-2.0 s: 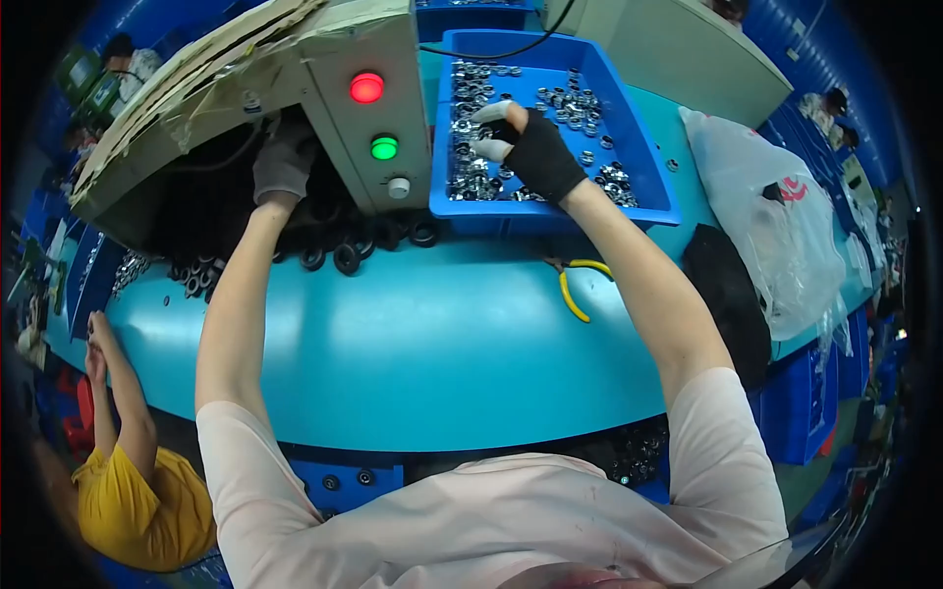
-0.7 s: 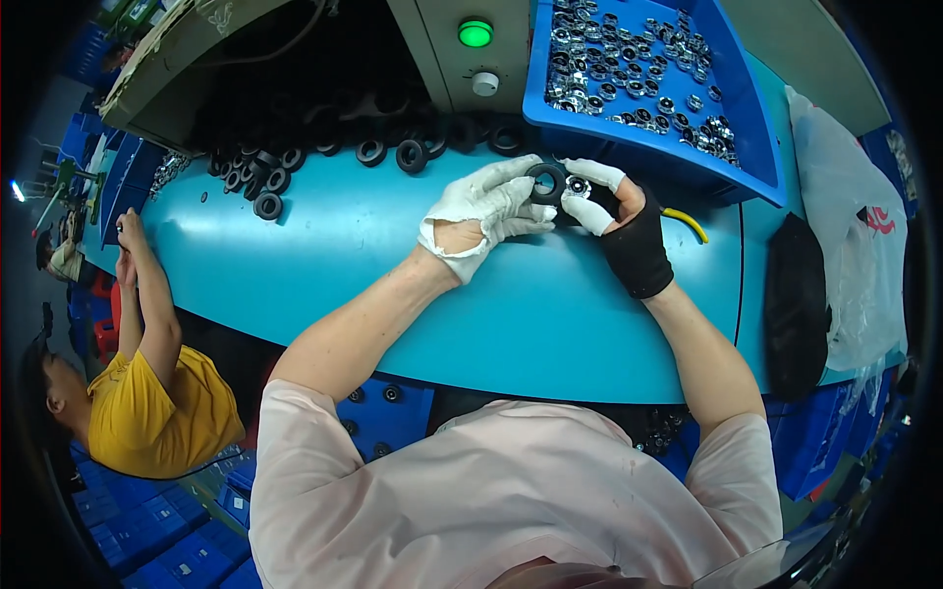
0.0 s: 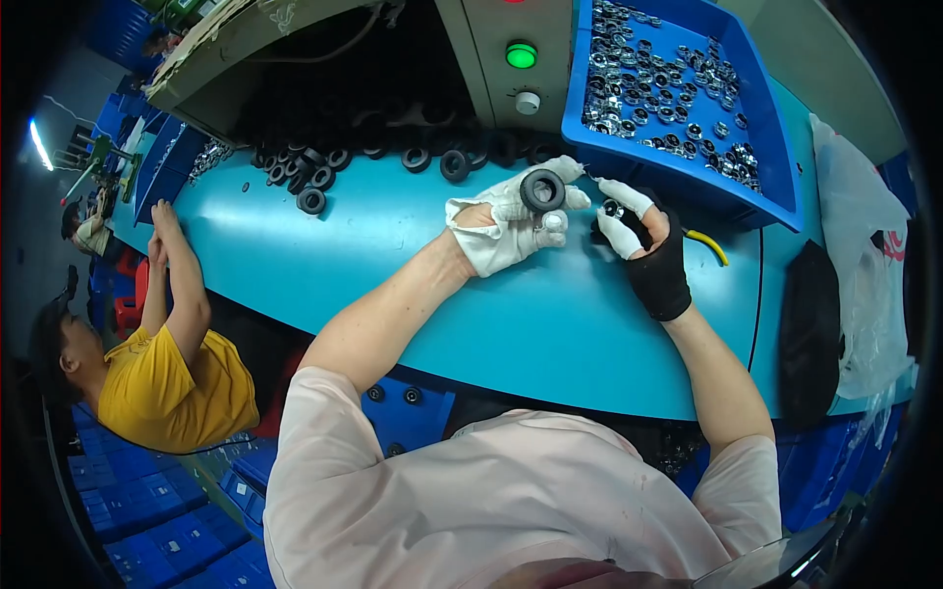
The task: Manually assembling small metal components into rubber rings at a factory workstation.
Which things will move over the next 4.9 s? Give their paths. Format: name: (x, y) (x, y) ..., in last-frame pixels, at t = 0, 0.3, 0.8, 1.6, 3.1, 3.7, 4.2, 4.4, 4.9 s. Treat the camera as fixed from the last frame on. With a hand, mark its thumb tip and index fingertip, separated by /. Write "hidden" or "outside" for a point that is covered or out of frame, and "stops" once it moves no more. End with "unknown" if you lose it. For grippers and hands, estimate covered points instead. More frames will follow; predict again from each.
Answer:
black rubber ring: (542, 190) (545, 200) (550, 193) (577, 215) (577, 219) (587, 222) (588, 226) (591, 222) (578, 208)
chrome wheel hub: (611, 209) (606, 209) (610, 213) (581, 221) hidden hidden hidden hidden (578, 210)
left hand: (540, 197)/(570, 165) (543, 197)/(574, 177) (555, 196)/(569, 165) (569, 212)/(574, 197) (575, 230)/(573, 206) (567, 217)/(578, 215) (567, 206)/(577, 201) (570, 214)/(579, 205) (572, 212)/(572, 186)
right hand: (600, 226)/(600, 194) (599, 226)/(601, 195) (597, 227)/(604, 194) (580, 238)/(591, 208) (572, 244)/(585, 208) (576, 227)/(584, 221) (576, 235)/(576, 223) (580, 225)/(581, 210) (584, 224)/(578, 193)

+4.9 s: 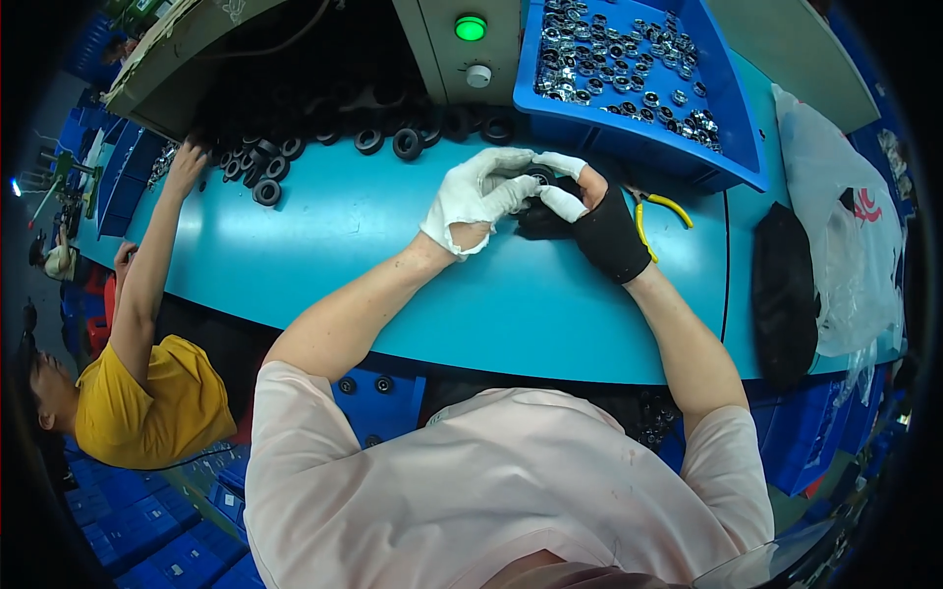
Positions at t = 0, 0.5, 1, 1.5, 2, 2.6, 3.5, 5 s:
chrome wheel hub: (536, 180) (521, 176) (525, 177) (525, 179) (536, 193) (534, 186) (532, 176) (521, 167)
left hand: (530, 182)/(529, 157) (512, 164)/(514, 164) (532, 185)/(520, 173) (514, 157)/(517, 181) (530, 172)/(527, 189) (523, 178)/(529, 167) (510, 156)/(519, 163) (512, 154)/(520, 146)
right hand: (544, 194)/(536, 164) (534, 208)/(533, 162) (532, 208)/(537, 165) (527, 206)/(531, 157) (525, 205)/(524, 170) (535, 193)/(539, 169) (535, 200)/(533, 157) (526, 194)/(524, 151)

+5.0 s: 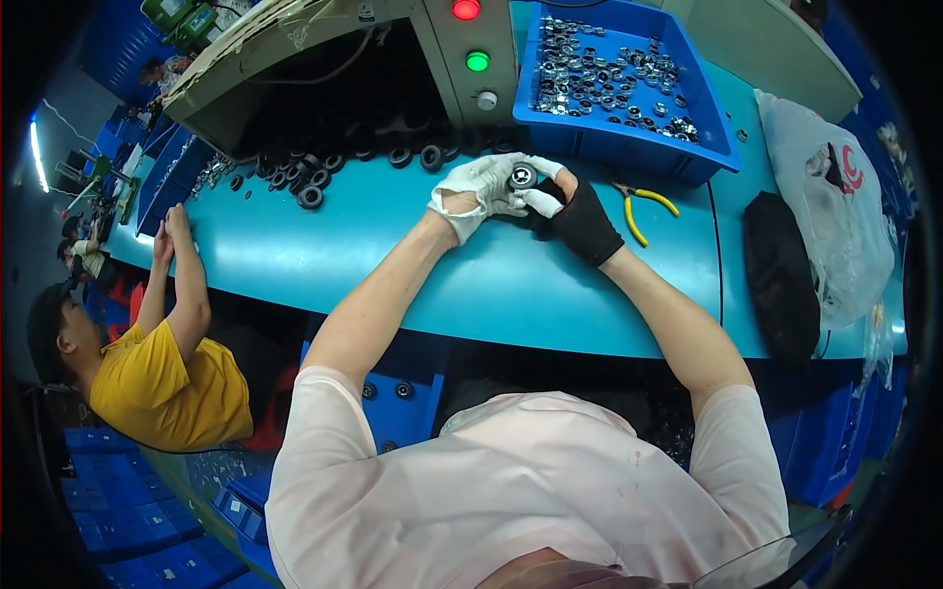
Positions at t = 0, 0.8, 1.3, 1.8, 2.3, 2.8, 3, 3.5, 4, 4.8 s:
black rubber ring: hidden hidden hidden hidden (409, 139) (511, 177) (513, 174) (500, 169) (500, 169) (521, 165)
chrome wheel hub: hidden hidden hidden hidden (586, 42) (539, 177) (541, 177) (540, 175) (540, 180) (555, 173)
left hand: (513, 164)/(521, 161) (335, 317)/(344, 321) (410, 67)/(417, 59) (396, 67)/(396, 51) (389, 125)/(409, 130) (495, 158)/(505, 168) (492, 157)/(505, 165) (481, 151)/(500, 161) (480, 153)/(496, 156) (504, 152)/(515, 157)
right hand: (527, 198)/(524, 164) (603, 83)/(603, 68) (596, 97)/(591, 92) (597, 97)/(591, 92) (576, 54)/(581, 41) (534, 191)/(538, 169) (536, 189)/(538, 168) (535, 188)/(537, 167) (535, 193)/(537, 171) (562, 169)/(554, 164)

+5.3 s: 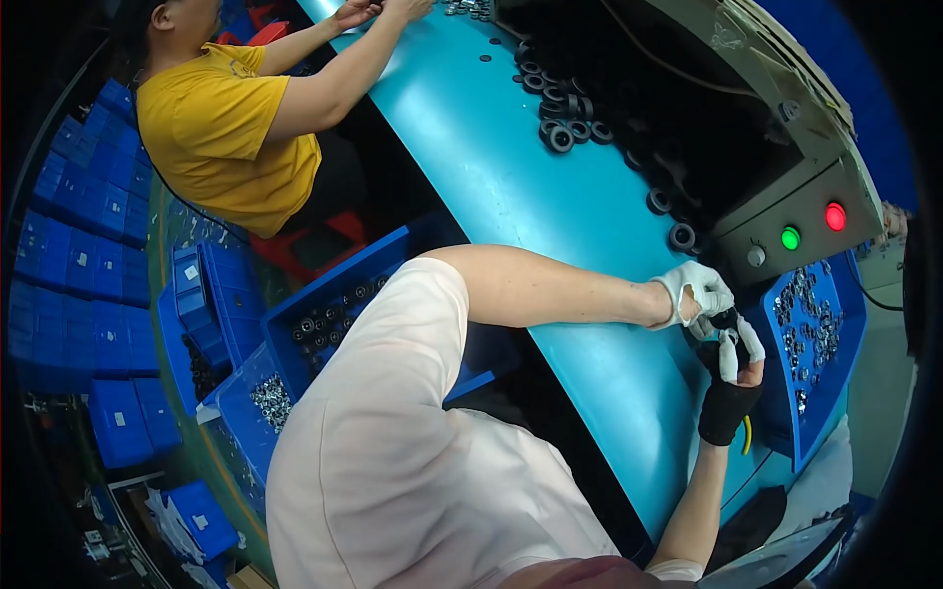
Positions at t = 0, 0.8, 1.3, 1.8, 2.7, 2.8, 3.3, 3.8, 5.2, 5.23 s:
black rubber ring: (723, 317) (730, 333) hidden hidden (714, 330) (714, 334) hidden hidden (705, 324) (705, 323)
chrome wheel hub: (728, 331) hidden hidden hidden hidden hidden hidden hidden (705, 324) (705, 323)
left hand: (728, 303)/(725, 303) (729, 324)/(726, 321) (722, 332)/(720, 328) (719, 326)/(716, 323) (712, 321)/(716, 303) (709, 330)/(718, 307) (710, 312)/(707, 298) (710, 323)/(715, 301) (724, 293)/(724, 303) (723, 289)/(724, 300)
right hand: (726, 344)/(737, 323) (720, 339)/(739, 315) (707, 344)/(722, 323) (710, 333)/(714, 326) (701, 336)/(711, 321) (699, 339)/(710, 322) (684, 335)/(701, 309) (684, 339)/(696, 322) (682, 339)/(707, 310) (685, 338)/(711, 309)

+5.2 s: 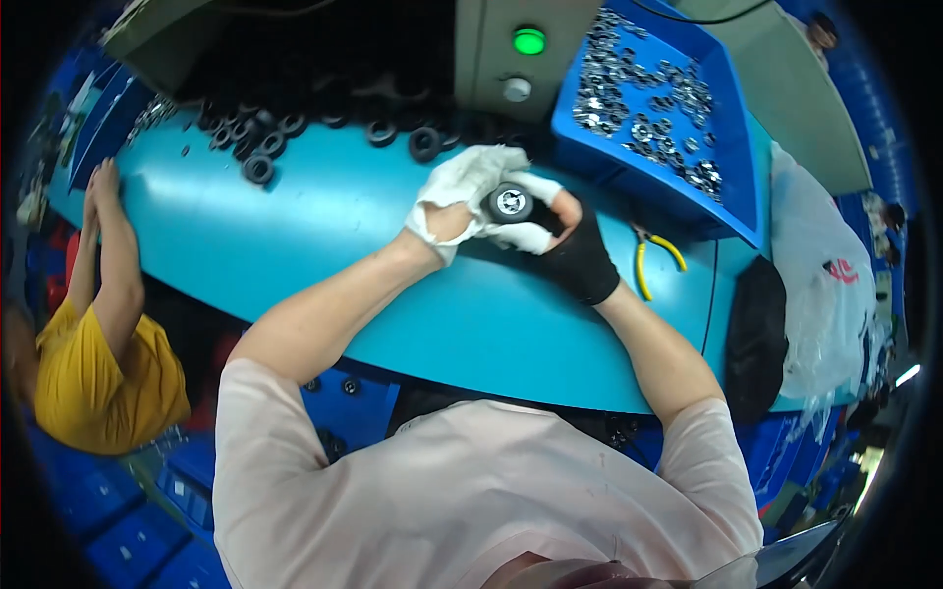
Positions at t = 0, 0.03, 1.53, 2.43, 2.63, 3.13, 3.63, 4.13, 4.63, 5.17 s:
black rubber ring: (510, 202) (509, 200) (518, 188) (528, 181) (523, 186) hidden hidden hidden hidden hidden
chrome wheel hub: (510, 202) (509, 200) hidden (528, 178) hidden hidden hidden hidden hidden hidden
left hand: (500, 158)/(519, 162) (495, 156)/(517, 159) (506, 166)/(506, 153) (514, 204)/(514, 151) (512, 198)/(519, 165) (489, 187)/(491, 180) (491, 184)/(495, 178) (293, 394)/(298, 390) (288, 95)/(297, 83) (360, 32)/(362, 19)
right hand: (495, 237)/(499, 188) (498, 234)/(504, 182) (515, 207)/(511, 172) (525, 202)/(536, 161) (525, 205)/(527, 180) (510, 191)/(510, 201) (512, 185)/(512, 193) (576, 80)/(580, 75) (566, 112)/(552, 92) (589, 123)/(580, 113)

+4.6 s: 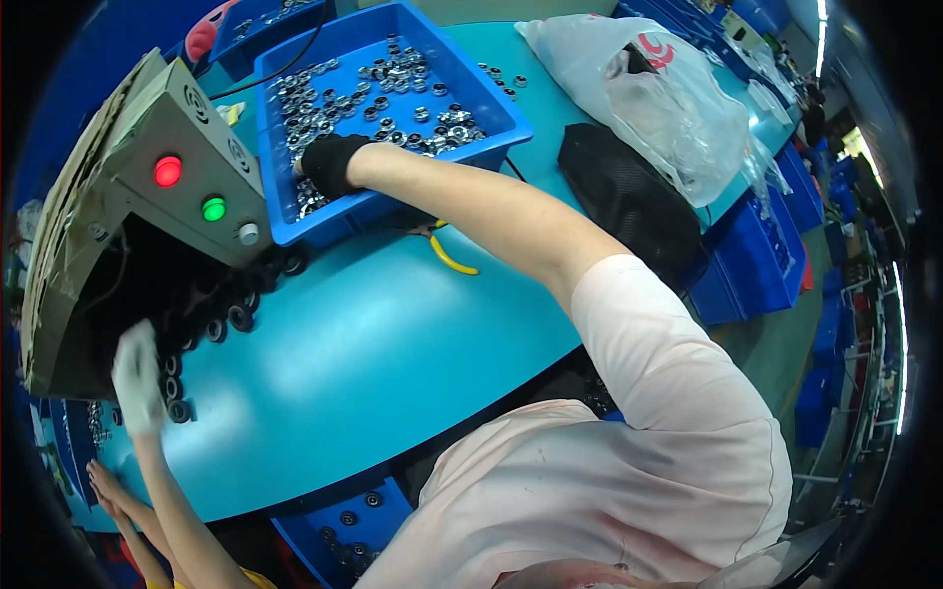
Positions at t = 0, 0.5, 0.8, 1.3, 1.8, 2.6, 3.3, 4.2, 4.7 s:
black rubber ring: hidden hidden hidden hidden hidden (319, 270) (322, 279) (292, 309) (296, 315)
left hand: (149, 349)/(148, 336) (169, 243)/(163, 231) (165, 231)/(164, 214) (147, 242)/(133, 218) (159, 247)/(157, 228) (300, 275)/(310, 266) (308, 288)/(313, 273) (286, 315)/(316, 269) (285, 317)/(320, 273)
right hand: (316, 189)/(300, 181) (337, 180)/(329, 177) (343, 184)/(328, 177) (298, 189)/(297, 185) (321, 152)/(306, 139) (345, 277)/(335, 252) stops

